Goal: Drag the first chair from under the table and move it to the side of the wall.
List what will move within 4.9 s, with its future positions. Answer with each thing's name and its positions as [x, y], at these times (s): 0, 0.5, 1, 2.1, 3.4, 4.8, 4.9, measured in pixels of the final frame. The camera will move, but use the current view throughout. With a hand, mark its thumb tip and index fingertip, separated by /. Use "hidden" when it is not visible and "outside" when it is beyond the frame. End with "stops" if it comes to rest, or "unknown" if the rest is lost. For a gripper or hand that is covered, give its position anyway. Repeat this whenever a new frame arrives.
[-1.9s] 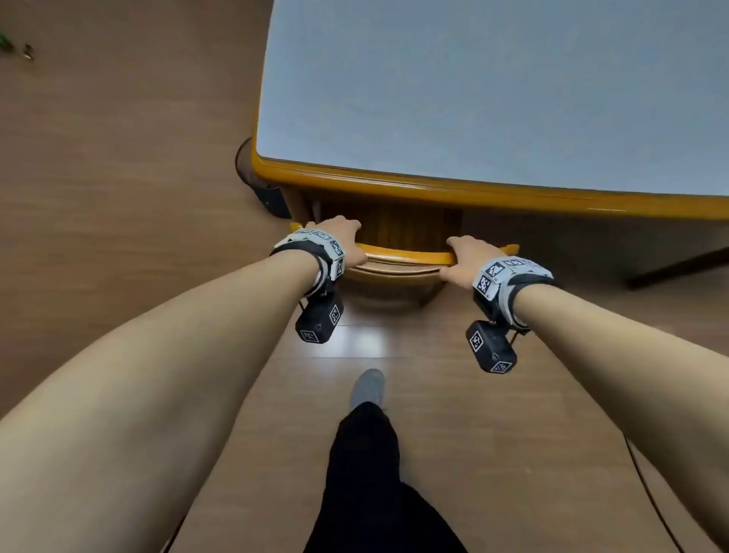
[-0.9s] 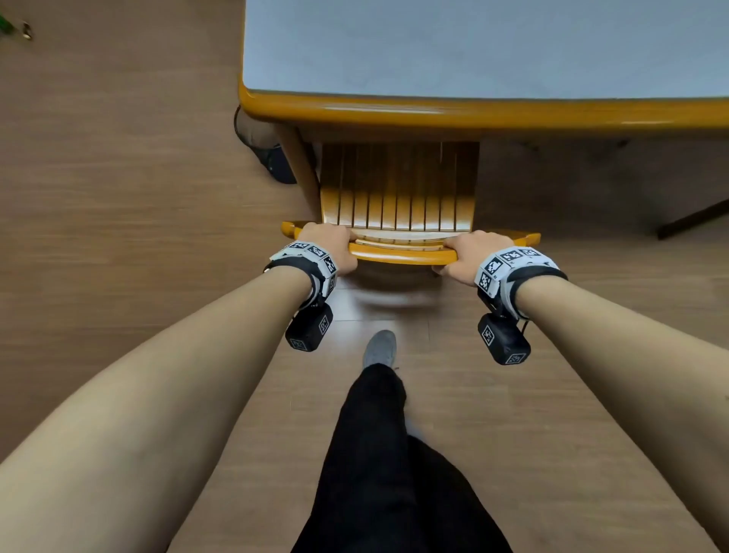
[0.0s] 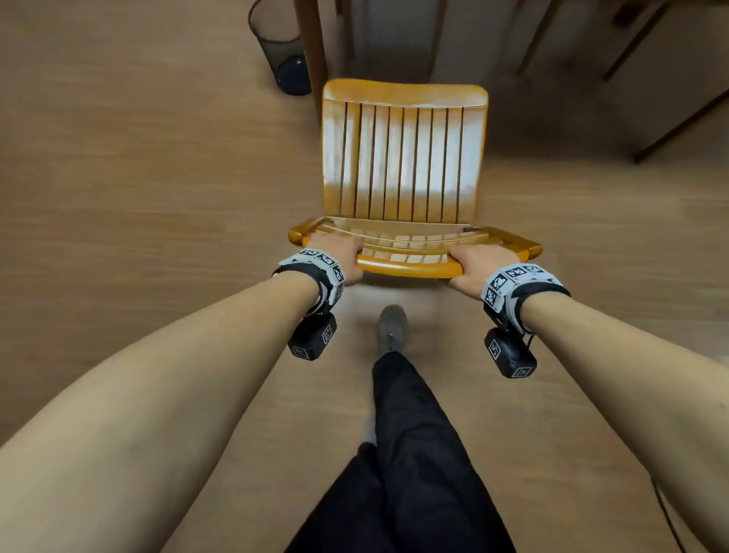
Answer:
wooden slatted chair: [402, 196] [403, 312] [423, 392] [428, 395] [274, 353] stops
left hand: [357, 270]/[357, 267] [375, 429]/[366, 391] [416, 527]/[400, 483] [408, 493]/[396, 462] outside outside outside
right hand: [445, 279]/[453, 273] [455, 425]/[464, 403] [494, 513]/[499, 474] [515, 461]/[517, 425] [89, 147]/[122, 141] outside outside

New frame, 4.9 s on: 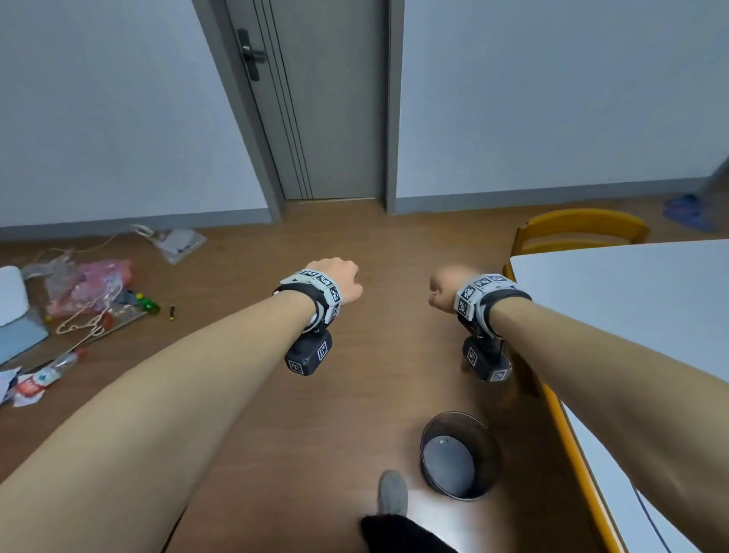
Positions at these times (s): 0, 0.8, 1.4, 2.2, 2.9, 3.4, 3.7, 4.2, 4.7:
wooden slatted chair: [578, 233] [578, 233] [578, 233] [578, 233] [573, 230] [574, 223] [566, 212] [539, 195] [496, 183]
left hand: [355, 284]/[348, 279] [423, 147]/[422, 149] [522, 129]/[526, 133] [591, 178]/[598, 189] [588, 220]/[594, 231] [583, 211]/[590, 222] [570, 202]/[578, 211] [524, 187]/[535, 194] [463, 183]/[472, 188]
right hand: [432, 296]/[437, 292] [464, 172]/[472, 178] [551, 164]/[557, 174] [559, 199]/[562, 213] [549, 223]/[548, 228] [548, 220]/[546, 224] [540, 211]/[537, 216] [506, 198]/[505, 205] [451, 195]/[456, 201]

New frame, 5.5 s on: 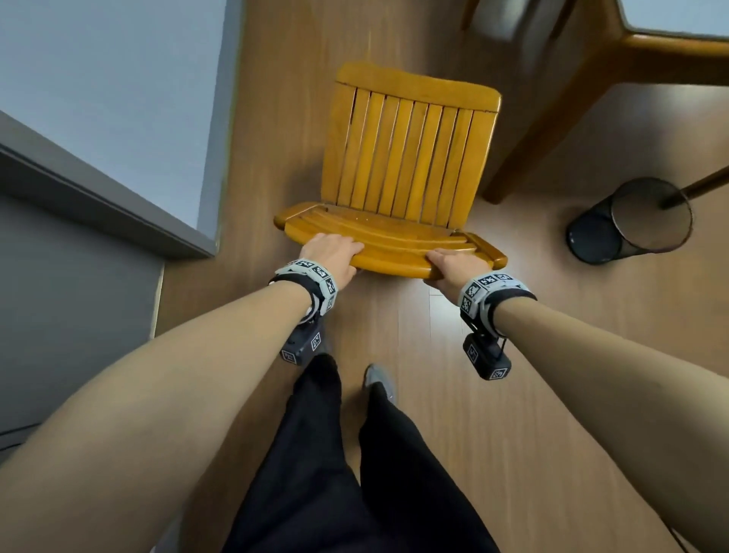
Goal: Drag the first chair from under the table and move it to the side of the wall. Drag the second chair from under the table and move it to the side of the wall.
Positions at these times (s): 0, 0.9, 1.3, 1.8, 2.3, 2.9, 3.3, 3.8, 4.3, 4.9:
wooden slatted chair: [401, 188] [470, 399] [550, 461] [577, 488] [572, 476] [402, 353] stops
left hand: [356, 266]/[361, 245] [475, 505]/[457, 471] [571, 545]/[551, 525] [610, 548]/[586, 529] [601, 542]/[574, 522] [689, 353]/[638, 318] [691, 165]/[637, 134] outside outside outside
right hand: [426, 279]/[428, 266] [537, 471]/[529, 450] [621, 486]/[611, 475] [652, 479]/[637, 468] [654, 473]/[645, 460] outside outside/[704, 93] outside outside outside

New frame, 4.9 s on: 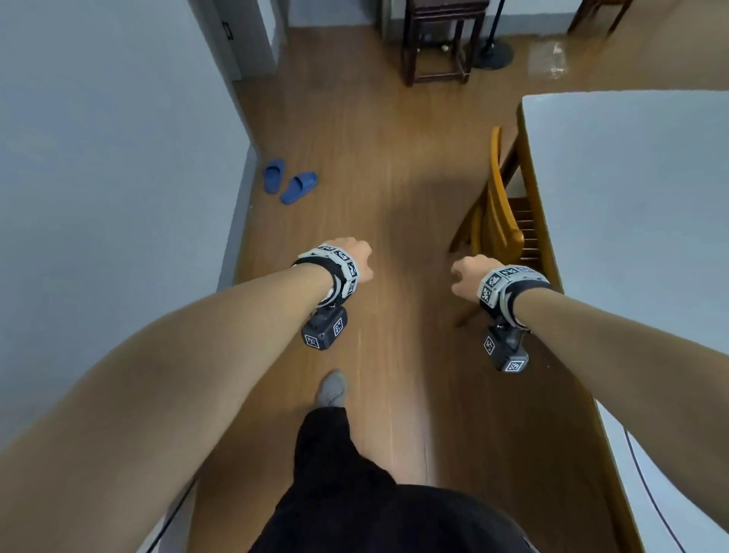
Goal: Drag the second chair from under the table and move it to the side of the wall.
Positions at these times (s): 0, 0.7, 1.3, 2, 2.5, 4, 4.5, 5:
wooden slatted chair: [501, 222] [501, 189] [505, 196] [471, 189] [445, 176] [392, 88] [399, 65] [412, 58]
left hand: [363, 270]/[361, 259] [477, 152]/[487, 152] [486, 156]/[493, 164] [448, 145]/[448, 148] [423, 128]/[425, 129] [423, 50]/[419, 63] [435, 34]/[430, 46] [452, 34]/[445, 43]
right hand: [456, 285]/[458, 278] [503, 207]/[511, 207] [493, 203]/[495, 210] [429, 182]/[428, 190] [390, 157]/[389, 163] [378, 49]/[374, 56] [398, 29]/[391, 35] [419, 21]/[412, 25]

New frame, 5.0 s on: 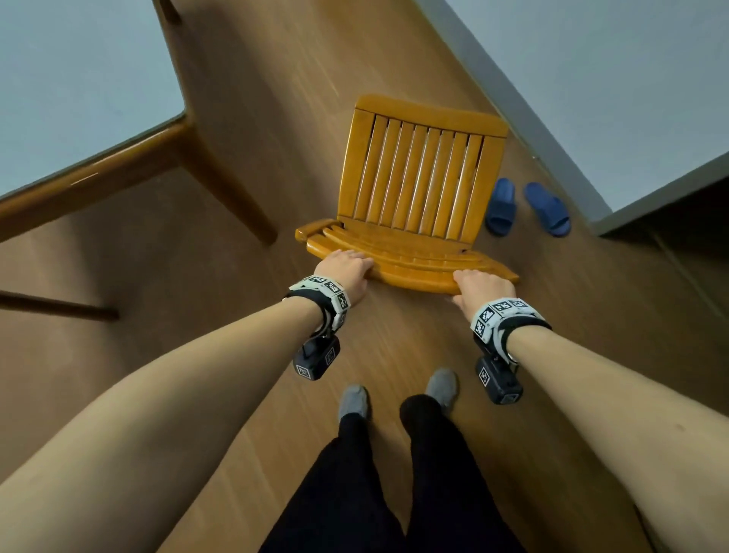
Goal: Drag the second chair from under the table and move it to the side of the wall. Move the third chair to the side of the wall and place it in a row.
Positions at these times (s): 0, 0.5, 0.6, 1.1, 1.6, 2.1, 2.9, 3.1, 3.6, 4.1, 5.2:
wooden slatted chair: [412, 205] [419, 187] [420, 183] [422, 176] [441, 129] [440, 13] outside outside outside outside outside
left hand: [366, 275]/[371, 263] [376, 223]/[377, 217] [380, 217]/[381, 211] [382, 207]/[384, 201] [385, 151]/[394, 151] [418, 17]/[416, 16] outside outside outside outside outside
right hand: [450, 293]/[460, 284] [458, 244]/[466, 242] [460, 236]/[467, 235] [459, 232]/[462, 231] [473, 176]/[479, 180] [491, 52]/[507, 52] [475, 5]/[487, 10] outside outside [465, 5]/[464, 9] outside

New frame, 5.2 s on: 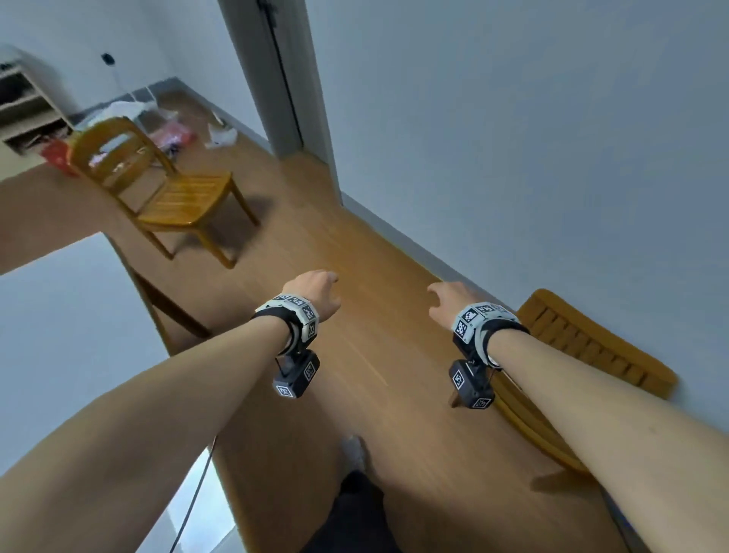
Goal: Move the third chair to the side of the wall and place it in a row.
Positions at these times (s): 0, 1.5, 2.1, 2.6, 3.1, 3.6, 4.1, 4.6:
left hand: [339, 294]/[336, 274] [75, 154]/[67, 154] [8, 135]/[1, 137] outside [35, 98]/[40, 100] [65, 99]/[75, 100] [89, 115]/[100, 118] [88, 124]/[98, 126]
right hand: [434, 307]/[428, 286] [119, 134]/[119, 131] [50, 113]/[52, 111] [37, 98]/[41, 98] [63, 96]/[74, 98] [87, 111]/[102, 112] [85, 130]/[97, 136] [58, 144]/[67, 147]

